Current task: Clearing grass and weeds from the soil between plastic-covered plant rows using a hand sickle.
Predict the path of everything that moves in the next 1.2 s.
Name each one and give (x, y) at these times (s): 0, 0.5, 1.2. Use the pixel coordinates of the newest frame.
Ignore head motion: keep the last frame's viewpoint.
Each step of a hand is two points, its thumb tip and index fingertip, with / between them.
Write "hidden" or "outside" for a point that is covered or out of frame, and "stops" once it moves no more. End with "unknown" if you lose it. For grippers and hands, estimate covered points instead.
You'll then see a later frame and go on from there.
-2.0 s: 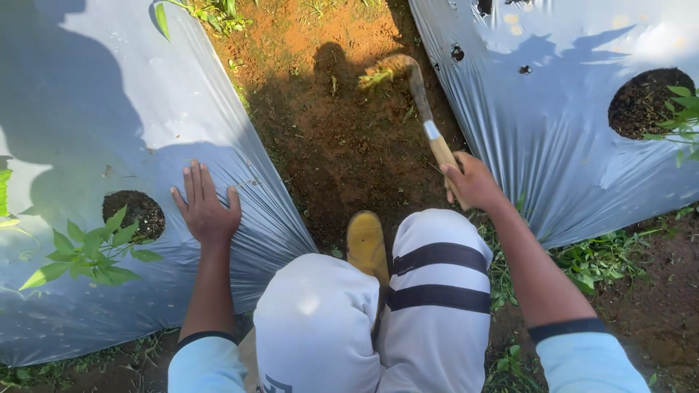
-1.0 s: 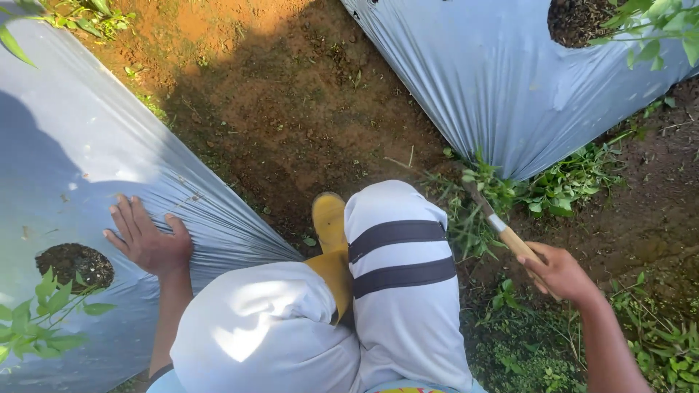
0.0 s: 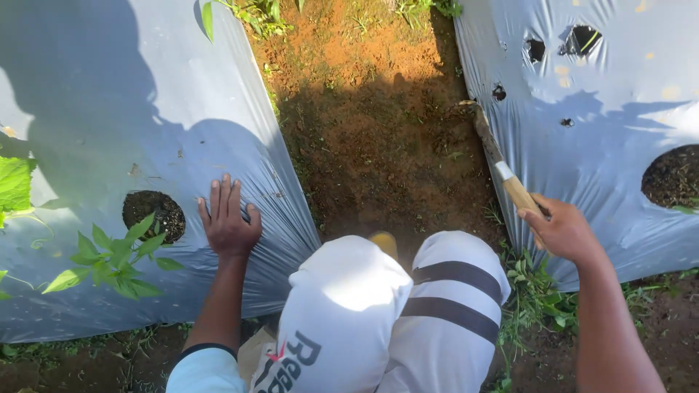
hand sickle with wooden handle: (502, 170) (424, 56) (406, 34)
right hand: (525, 211)/(524, 199) (465, 66)/(475, 73) (443, 16)/(452, 25)

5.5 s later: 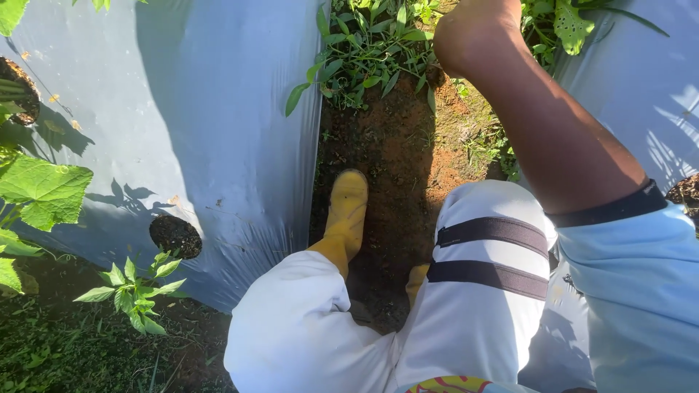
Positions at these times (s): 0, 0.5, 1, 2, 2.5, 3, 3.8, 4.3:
hand sickle with wooden handle: hidden hidden hidden (447, 202) (445, 188) (418, 194) (437, 193) (436, 121)
right hand: (473, 53)/(472, 68) (472, 55)/(458, 62) (506, 93)/(505, 111) (441, 202)/(427, 202) (434, 190)/(428, 194) (417, 195)/(404, 197) (434, 190)/(427, 182) (435, 138)/(420, 135)

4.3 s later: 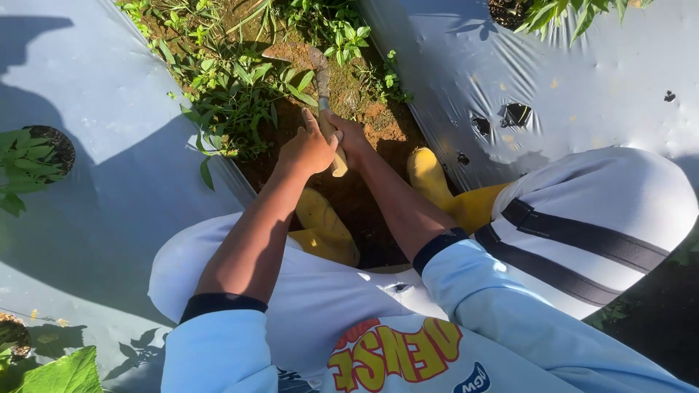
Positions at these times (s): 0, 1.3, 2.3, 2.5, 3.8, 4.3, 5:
hand sickle with wooden handle: (323, 105) (329, 101) (331, 100) (330, 101) (324, 106) (323, 122) (370, 128)
small round-leaved weed sprig: (391, 76) (391, 76) (391, 76) (388, 77) (374, 89) (349, 157) hidden
left hand: (336, 139)/(308, 115) (328, 131)/(309, 118) (333, 137)/(312, 119) (335, 137)/(311, 119) (326, 141)/(303, 128) (324, 142)/(310, 137) (376, 170)/(352, 156)
right hand: (332, 115)/(325, 125) (402, 95)/(404, 97) (402, 84)/(402, 68) (402, 87)/(396, 79) (375, 98)/(374, 98) (357, 157)/(352, 146) (361, 125)/(355, 129)

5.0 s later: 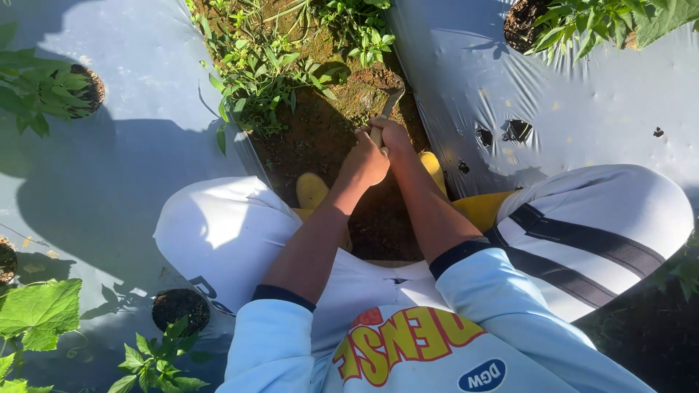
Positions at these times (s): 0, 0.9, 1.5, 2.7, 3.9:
hand sickle with wooden handle: (382, 118) (395, 121) (389, 124) (363, 86) (379, 89)
left hand: (383, 151)/(361, 138) (288, 61)/(261, 24) (265, 64)/(232, 18) (234, 59)/(246, 73) (249, 52)/(246, 62)
right hand: (373, 117)/(367, 122) (392, 127)/(401, 126) (381, 135)/(396, 132) (343, 85)/(355, 87) (370, 99)/(384, 96)

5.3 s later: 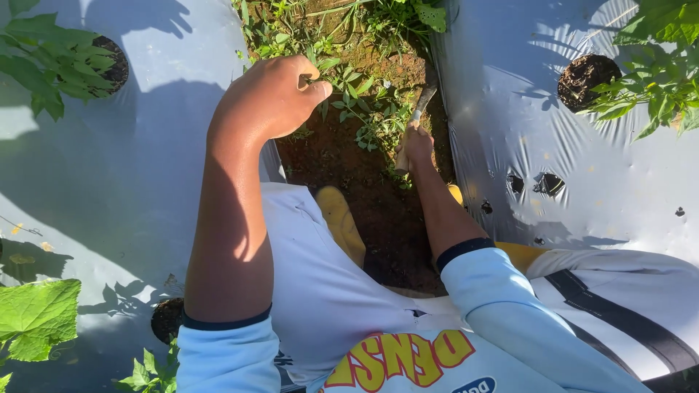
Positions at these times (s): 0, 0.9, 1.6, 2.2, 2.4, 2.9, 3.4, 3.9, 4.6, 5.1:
hand sickle with wooden handle: (415, 116) (379, 138) (412, 153) (413, 152) (416, 166) (415, 113) (381, 113) (357, 113) (361, 113) (352, 107)
left hand: (323, 84)/(310, 72) (276, 71)/(274, 68) (243, 84)/(248, 67) (199, 178)/(180, 166) (204, 178)/(180, 166) stops
right hand: (408, 129)/(418, 130) (378, 151)/(383, 143) (405, 164)/(407, 159) (409, 170)/(418, 162) (413, 176)/(419, 172) (411, 124)/(419, 123) (379, 130)/(389, 125) (355, 128)/(367, 121) (359, 129)/(369, 121) (352, 126)/(360, 117)

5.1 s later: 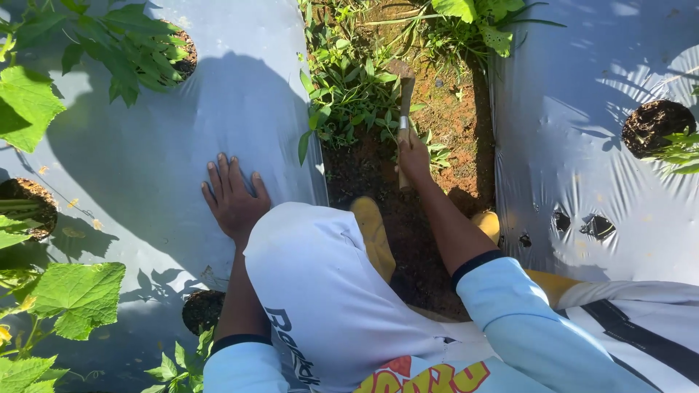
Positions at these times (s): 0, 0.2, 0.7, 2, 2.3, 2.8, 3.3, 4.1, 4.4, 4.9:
hand sickle with wooden handle: (403, 122) (393, 135) (394, 142) (403, 140) (401, 132) (397, 148) (397, 154) (388, 147) (386, 142) (463, 149)
large clump of narrow-leaved weeds: (352, 93) (352, 93) (353, 109) (353, 103) (348, 99) (359, 109) (359, 116) (356, 115) (358, 112) (403, 130)
right hand: (400, 141)/(408, 132) (397, 148)/(404, 137) (397, 155)/(404, 143) (412, 156)/(412, 149) (413, 154)/(414, 146) (414, 165)/(416, 156) (414, 169)/(416, 161) (395, 164)/(400, 157) (397, 163)/(401, 155) (484, 164)/(484, 150)

